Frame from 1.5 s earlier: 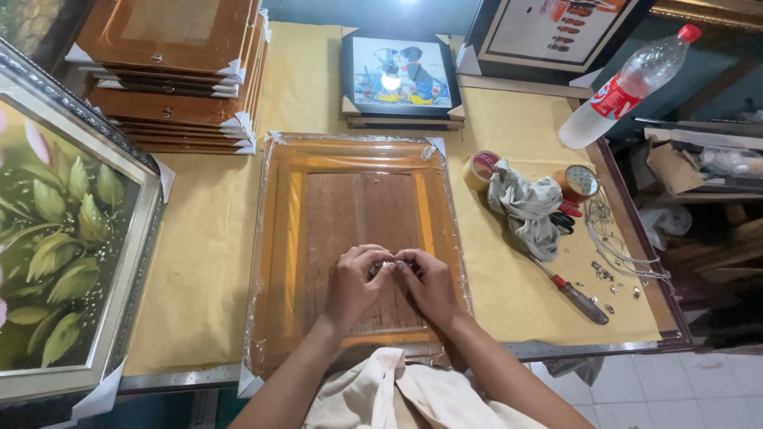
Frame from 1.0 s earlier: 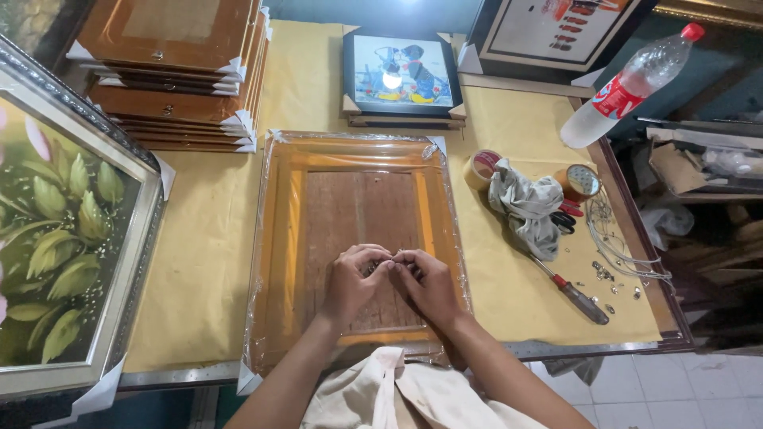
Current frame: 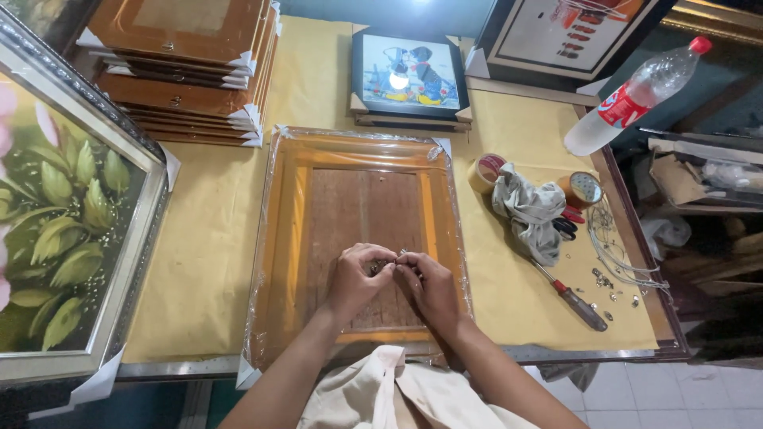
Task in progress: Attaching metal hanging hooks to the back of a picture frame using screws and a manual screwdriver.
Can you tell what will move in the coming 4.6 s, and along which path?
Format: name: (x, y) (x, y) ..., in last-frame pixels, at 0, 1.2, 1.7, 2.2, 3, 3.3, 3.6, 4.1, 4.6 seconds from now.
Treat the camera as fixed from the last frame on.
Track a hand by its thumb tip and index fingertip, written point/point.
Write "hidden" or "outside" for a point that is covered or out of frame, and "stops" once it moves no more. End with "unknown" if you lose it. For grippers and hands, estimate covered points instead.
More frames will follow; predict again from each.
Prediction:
left hand: (392, 269)/(397, 260) (390, 271)/(392, 264) (392, 274)/(394, 269) (389, 269)/(388, 265) (387, 267)/(384, 251) (389, 265)/(390, 262) stops
right hand: (398, 266)/(398, 259) (396, 271)/(396, 265) (404, 263)/(399, 268) (425, 248)/(421, 247) (424, 241)/(423, 247) (416, 248)/(414, 246) (397, 266)/(395, 255) (401, 263)/(397, 258) (399, 260)/(396, 259)

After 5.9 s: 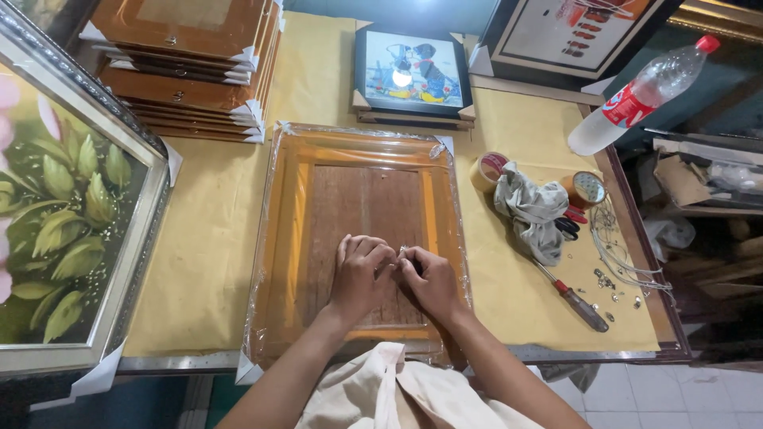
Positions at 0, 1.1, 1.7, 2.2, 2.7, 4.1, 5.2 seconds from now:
left hand: (391, 269)/(393, 263) (392, 266)/(396, 261) (394, 262)/(395, 258) (393, 262)/(396, 254) (391, 263)/(394, 257) (391, 266)/(396, 256) (373, 274)/(380, 251)
right hand: (402, 261)/(400, 262) (401, 262)/(403, 263) (401, 259)/(401, 256) (398, 262)/(399, 255) (400, 261)/(398, 257) (400, 261)/(401, 257) (420, 243)/(413, 247)

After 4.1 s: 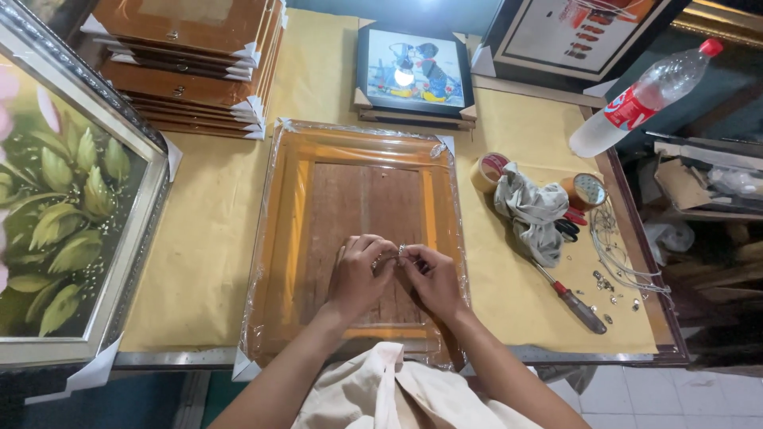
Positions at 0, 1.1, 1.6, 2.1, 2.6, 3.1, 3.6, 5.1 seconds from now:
left hand: (390, 264)/(395, 254) (371, 272)/(378, 249) (377, 260)/(382, 246) (386, 253)/(382, 241) (386, 259)/(386, 245) stops
right hand: (399, 260)/(400, 256) (419, 242)/(412, 245) (417, 244)/(409, 247) (393, 257)/(394, 248) (400, 251)/(395, 252) (398, 253)/(395, 252) (397, 253)/(398, 251) (403, 262)/(397, 255)

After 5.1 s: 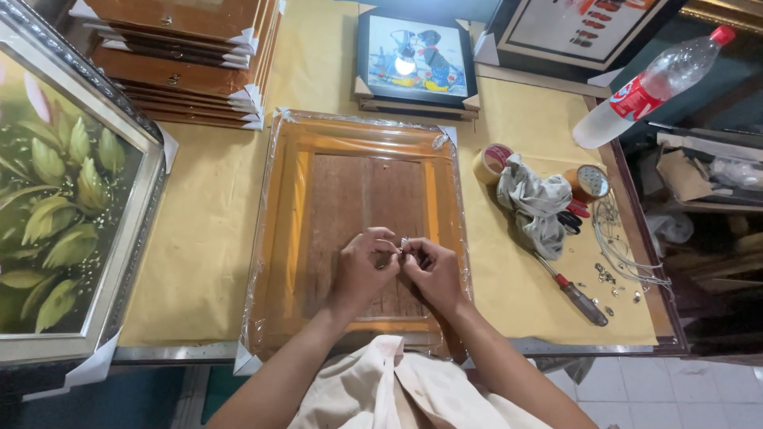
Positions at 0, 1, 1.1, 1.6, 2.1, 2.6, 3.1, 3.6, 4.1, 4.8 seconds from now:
left hand: (393, 259)/(394, 241) (394, 255)/(396, 251) (392, 254)/(394, 251) (395, 254)/(395, 251) (395, 254)/(396, 256) (396, 251)/(401, 258) (400, 257)/(404, 252) (394, 263)/(395, 257) (384, 254)/(390, 246) (379, 251)/(386, 241)

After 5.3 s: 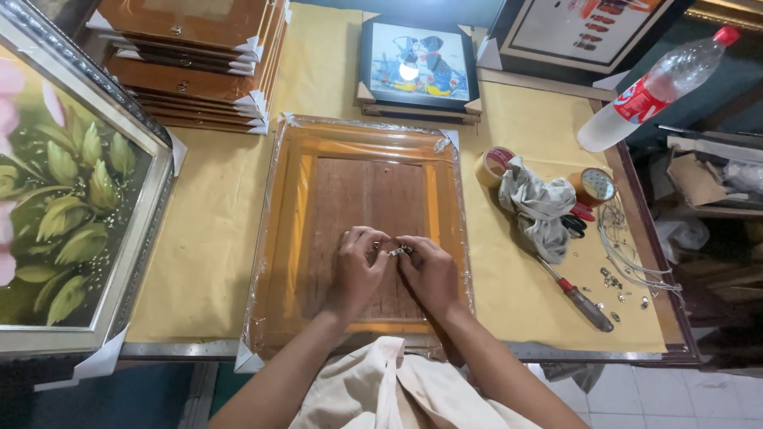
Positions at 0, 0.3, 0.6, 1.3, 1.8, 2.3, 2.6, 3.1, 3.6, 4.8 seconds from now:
right hand: (401, 256)/(396, 242) (411, 249)/(412, 232) (404, 254)/(402, 235) (404, 253)/(401, 250) (403, 249)/(404, 245) (400, 251)/(404, 246) (403, 252)/(401, 243) (399, 251)/(402, 250) stops

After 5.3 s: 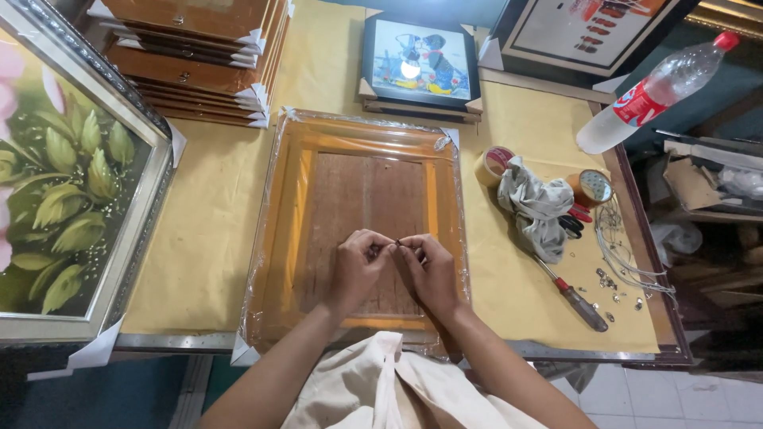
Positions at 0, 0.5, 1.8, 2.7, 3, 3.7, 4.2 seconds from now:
left hand: (394, 249)/(392, 248) (390, 246)/(391, 249) (390, 249)/(384, 239) (392, 247)/(396, 243) (393, 245)/(395, 234) (395, 246)/(398, 245) (376, 237)/(378, 221)
right hand: (402, 248)/(402, 244) (407, 246)/(401, 243) (413, 241)/(409, 244) (409, 244)/(407, 247) (413, 238)/(411, 238) (400, 250)/(400, 243) (486, 221)/(483, 229)

